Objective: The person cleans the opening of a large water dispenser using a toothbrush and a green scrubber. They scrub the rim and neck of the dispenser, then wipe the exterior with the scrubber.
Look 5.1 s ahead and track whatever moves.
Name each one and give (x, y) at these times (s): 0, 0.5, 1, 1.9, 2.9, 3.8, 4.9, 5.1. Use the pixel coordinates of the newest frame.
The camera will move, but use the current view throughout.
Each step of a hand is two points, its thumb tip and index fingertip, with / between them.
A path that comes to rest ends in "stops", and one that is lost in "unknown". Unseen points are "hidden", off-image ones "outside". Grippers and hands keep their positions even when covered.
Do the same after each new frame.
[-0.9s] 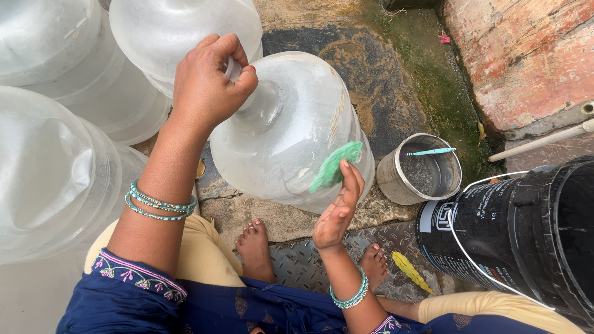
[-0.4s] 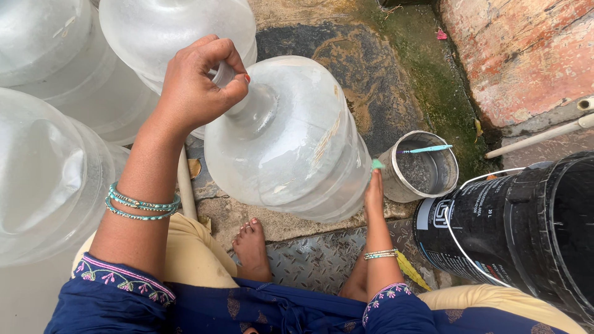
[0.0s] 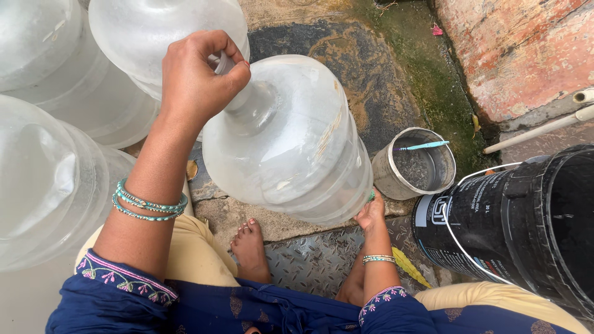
green scrubber pad: (371, 196) (364, 154) (282, 159) (330, 98) (376, 166) hidden (372, 163) (358, 204)
left hand: (242, 66)/(234, 65) (230, 63)/(220, 64) (257, 70)/(241, 66) (278, 81)/(264, 76) (240, 93)/(235, 86) (225, 88)/(210, 83) (232, 87)/(219, 85) (232, 83)/(220, 80)
right hand: (373, 175)/(353, 174) (372, 152)/(370, 146) (261, 187)/(257, 160) (322, 109)/(317, 84) (376, 161)/(381, 150) (371, 176)/(350, 172) (376, 158)/(378, 146) (369, 186)/(353, 184)

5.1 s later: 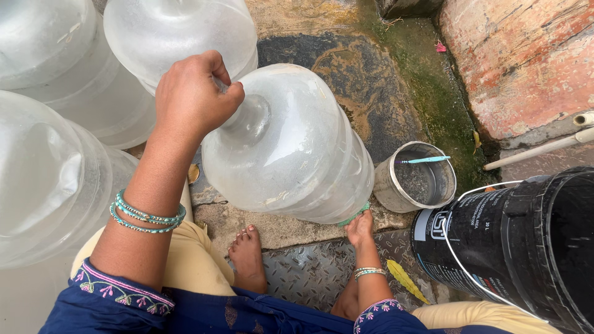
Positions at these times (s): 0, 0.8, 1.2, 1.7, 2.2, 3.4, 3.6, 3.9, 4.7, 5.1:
large clear plastic water jug: (285, 144) (287, 145) (284, 140) (292, 144) (296, 144) (315, 143) (322, 139) (325, 133) (301, 141) (298, 140)
green scrubber pad: (356, 215) (358, 151) (331, 182) (359, 127) (346, 132) (428, 167) (419, 171) (400, 178) (353, 127) (337, 143)
left hand: (236, 90)/(224, 87) (245, 83)/(230, 81) (247, 82)/(234, 80) (272, 84)/(256, 77) (290, 90)/(275, 78) (312, 111)/(298, 102) (319, 112)/(305, 99) (318, 109)/(306, 96) (312, 89)/(297, 73) (315, 96)/(301, 77)
right hand: (369, 198)/(352, 194) (362, 161)/(363, 137) (315, 202)/(333, 176) (368, 140)/(366, 108) (328, 151)/(329, 123) (429, 144)/(424, 148) (405, 165)/(418, 163) (398, 173)/(406, 161) (343, 152)/(355, 131) (321, 161)/(320, 144)

